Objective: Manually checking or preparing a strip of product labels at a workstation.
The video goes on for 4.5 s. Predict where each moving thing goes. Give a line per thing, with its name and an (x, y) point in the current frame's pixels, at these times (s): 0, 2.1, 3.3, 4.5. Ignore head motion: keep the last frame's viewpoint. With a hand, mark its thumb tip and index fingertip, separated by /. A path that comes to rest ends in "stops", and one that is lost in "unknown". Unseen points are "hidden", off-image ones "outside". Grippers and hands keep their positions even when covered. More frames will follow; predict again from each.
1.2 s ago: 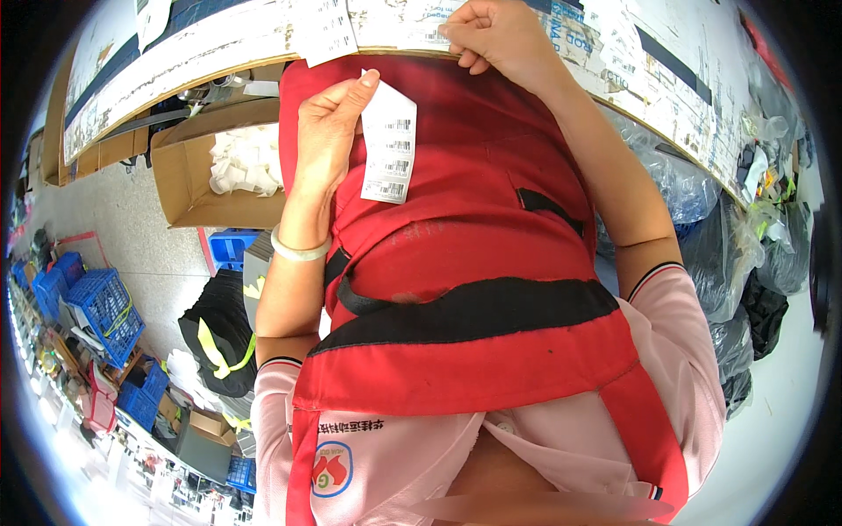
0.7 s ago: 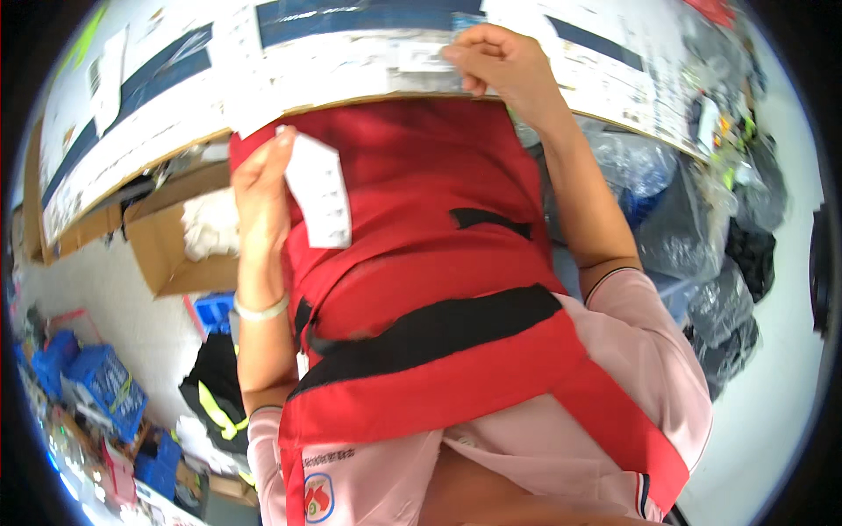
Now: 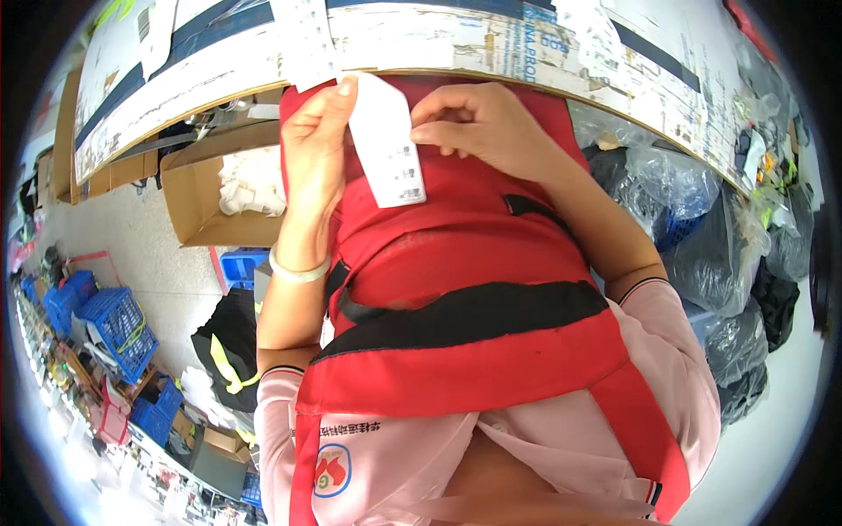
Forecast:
small barcode sticker: (388, 129) (410, 52) hidden hidden
small barcode sticker: (392, 153) (381, 151) (392, 142) (415, 52)
small barcode sticker: (401, 196) (389, 195) (418, 191) (397, 193)
left hand: (346, 86)/(365, 86) (375, 110)/(387, 105) (380, 121)/(387, 102) (368, 113)/(389, 121)
right hand: (421, 134)/(419, 134) (428, 41)/(434, 48) (545, 58)/(550, 55) (436, 40)/(437, 49)

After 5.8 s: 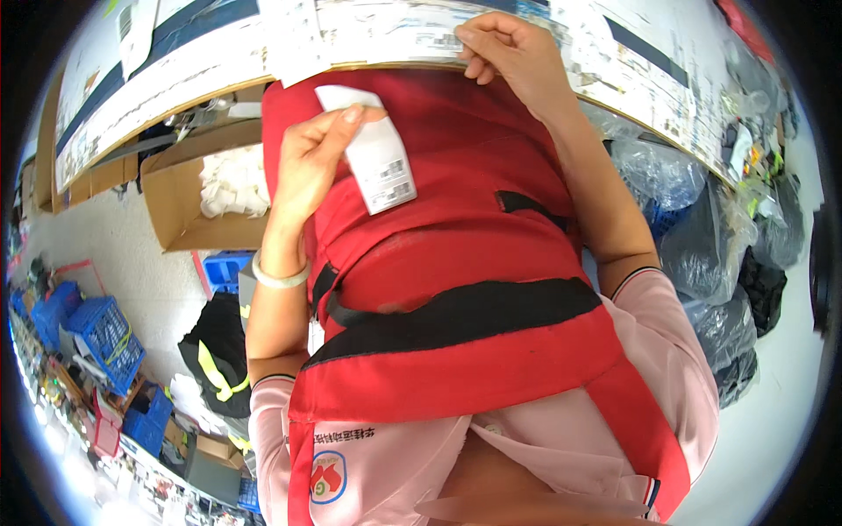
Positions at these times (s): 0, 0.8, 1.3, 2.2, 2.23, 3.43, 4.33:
white barcode label backing strip: (374, 147) (380, 124) (376, 125) (365, 145) (365, 145) (367, 148) (377, 125)
small barcode sticker: (384, 171) (392, 136) (385, 130) (400, 50) (400, 50) (399, 50) hidden
small barcode sticker: (391, 195) (404, 159) (394, 148) (383, 190) (383, 191) (384, 192) (400, 149)
left hand: (357, 113)/(378, 117) (379, 118)/(390, 104) (395, 139)/(395, 133) (351, 119)/(375, 128) (351, 120)/(375, 129) (358, 123)/(377, 130) (378, 127)/(389, 115)
right hand: (464, 35)/(459, 38) (419, 136)/(419, 140) (415, 116)/(415, 112) (416, 38)/(418, 42) (416, 39)/(418, 42) (419, 42)/(421, 46) (422, 150)/(426, 154)

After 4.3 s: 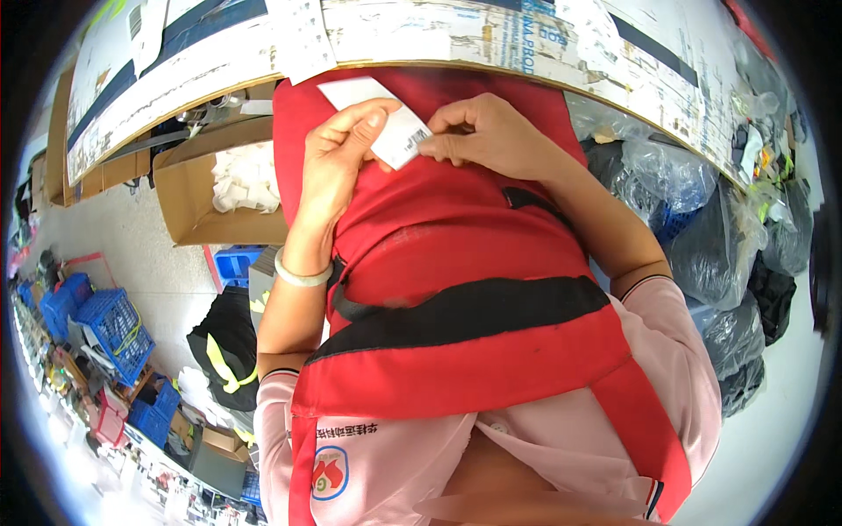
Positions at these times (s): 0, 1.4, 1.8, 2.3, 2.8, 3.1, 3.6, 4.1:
white barcode label backing strip: (384, 121) (363, 136) (366, 137) (368, 137) (259, 160) hidden hidden hidden
small barcode sticker: (408, 145) (405, 42) (404, 41) (407, 40) (591, 61) (587, 61) hidden hidden
left hand: (385, 123)/(396, 111) (351, 118)/(378, 130) (353, 119)/(378, 131) (358, 123)/(378, 130) (245, 161)/(251, 143) (235, 183)/(231, 182) (366, 96)/(358, 53) (391, 62)/(399, 19)
right hand: (429, 146)/(434, 150) (424, 35)/(426, 43) (427, 35)/(429, 43) (425, 44)/(428, 45) (612, 58)/(614, 65) (600, 65)/(619, 77) (427, 63)/(417, 16) (430, 59)/(422, 18)

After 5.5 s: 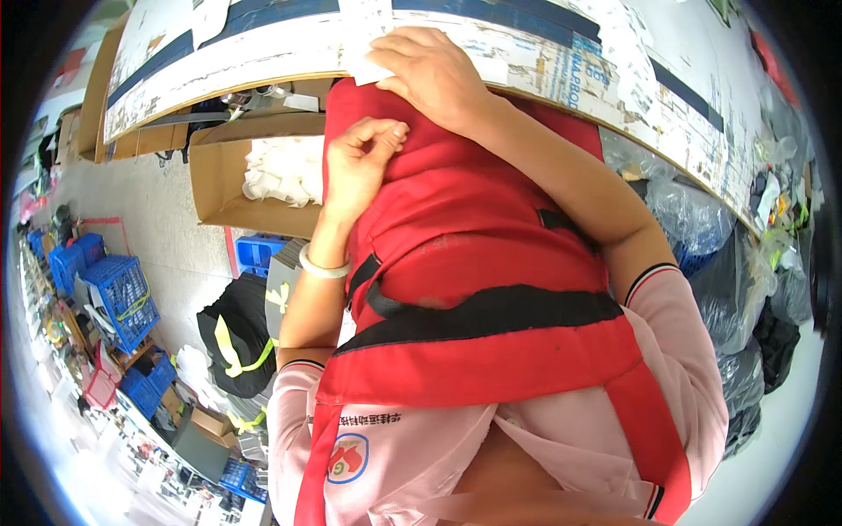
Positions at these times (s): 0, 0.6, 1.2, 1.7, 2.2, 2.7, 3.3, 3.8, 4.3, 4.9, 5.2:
second white barcode label backing strip: (367, 42) (351, 136) (403, 160) (412, 159) (429, 149) (425, 148) (426, 151) (427, 154) (420, 155) (448, 151) (443, 148)
long white strip of barcode labels: hidden (360, 18) (374, 35) stops
small barcode sticker: hidden hidden (414, 115) (421, 120) (475, 60) (466, 65) (464, 65) (461, 65) (564, 70) hidden hidden
small barcode sticker: hidden hidden hidden hidden (437, 118) (435, 113) (435, 115) (436, 116) (416, 118) (450, 114) (450, 116)
left hand: (401, 131)/(403, 128) (349, 89)/(372, 89) (416, 121)/(426, 114) (426, 131)/(429, 122) (422, 113)/(431, 113) (414, 105)/(425, 109) (416, 107)/(426, 111) (419, 110)/(430, 111) (401, 114)/(414, 112) (434, 109)/(444, 109) (433, 113)/(441, 108)
right hand: (385, 81)/(377, 58) (388, 190)/(391, 181) (447, 109)/(439, 116) (456, 115)/(446, 121) (496, 61)/(490, 64) (483, 58)/(485, 63) (485, 58)/(489, 69) (481, 60)/(486, 69) (587, 77)/(585, 79) (553, 96)/(547, 91) (472, 117)/(468, 116)

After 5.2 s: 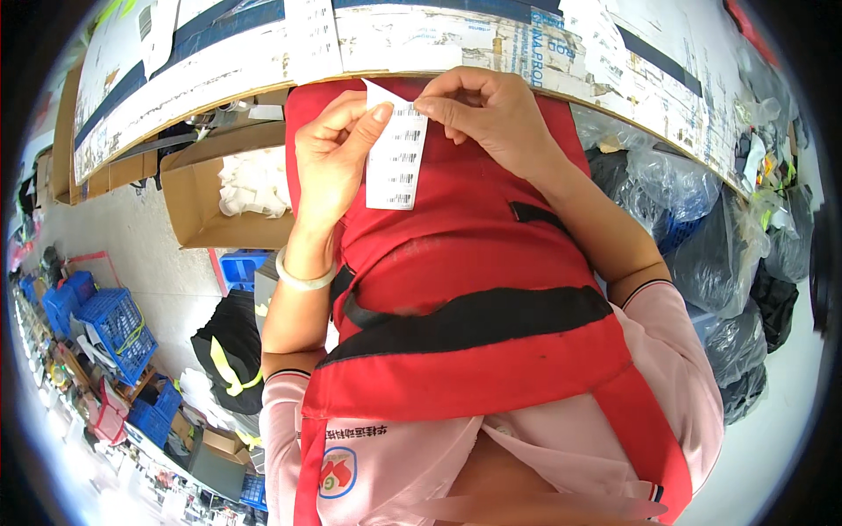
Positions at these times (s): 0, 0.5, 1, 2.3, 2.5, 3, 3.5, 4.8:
second white barcode label backing strip: (395, 149) (386, 156) (386, 156) (378, 156) (379, 149) (386, 146) (409, 156) (397, 160)
small barcode sticker: (405, 110) (434, 54) (424, 51) (598, 59) (590, 64) hidden hidden hidden
small barcode sticker: (401, 135) (385, 134) (386, 134) (376, 138) (379, 130) (385, 130) (399, 129) (418, 54)
small barcode sticker: (396, 158) (388, 157) (388, 158) (381, 162) (383, 157) (392, 155) (412, 150) (397, 156)
small barcode sticker: (393, 179) (391, 180) (391, 181) (385, 185) (388, 181) (400, 178) (420, 173) (405, 182)
left hand: (385, 111)/(393, 104) (354, 92)/(372, 106) (356, 92)/(373, 103) (344, 95)/(365, 101) (347, 90)/(368, 89) (339, 92)/(361, 75) (410, 138)/(414, 128) (367, 97)/(397, 107)
right hand: (426, 110)/(423, 108) (452, 46)/(450, 50) (444, 45)/(447, 51) (610, 61)/(614, 66) (605, 64)/(621, 66) (406, 140)/(407, 142) (421, 115)/(423, 112) (437, 42)/(446, 53)

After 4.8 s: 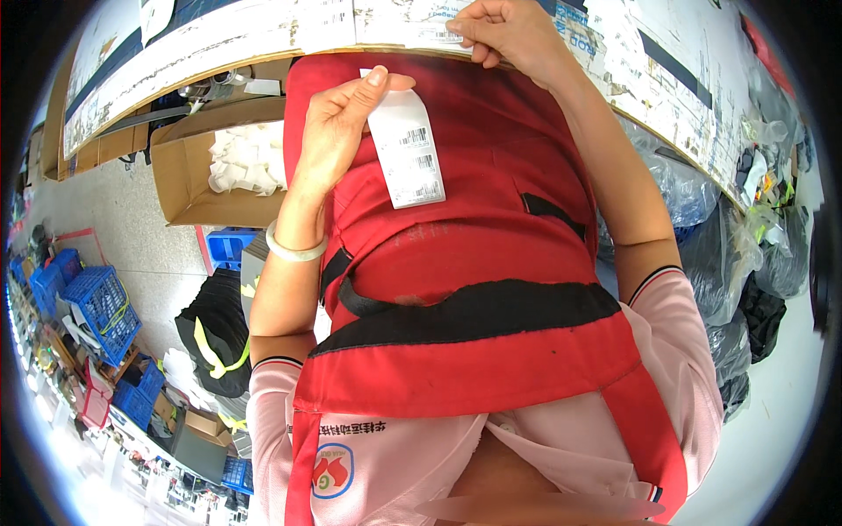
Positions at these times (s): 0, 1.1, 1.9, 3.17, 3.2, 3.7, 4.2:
second white barcode label backing strip: (405, 141) (398, 147) (409, 117) (399, 129) (399, 130) (402, 132) (392, 133)
small barcode sticker: (435, 33) (612, 47) hidden hidden hidden hidden hidden
small barcode sticker: (407, 137) (406, 156) (411, 100) (439, 34) (438, 34) (433, 32) (546, 40)
small barcode sticker: (413, 164) (411, 176) (426, 126) (410, 153) (410, 154) (413, 156) (405, 155)
left hand: (381, 72)/(409, 85) (384, 119)/(396, 94) (406, 122)/(412, 101) (384, 90)/(403, 101) (384, 90)/(403, 101) (389, 95)/(406, 103) (382, 110)/(393, 96)
right hand: (457, 23)/(464, 35) (623, 56)/(623, 54) (435, 106)/(434, 107) (464, 27)/(465, 37) (464, 27)/(464, 37) (457, 30)/(459, 37) (581, 50)/(571, 49)

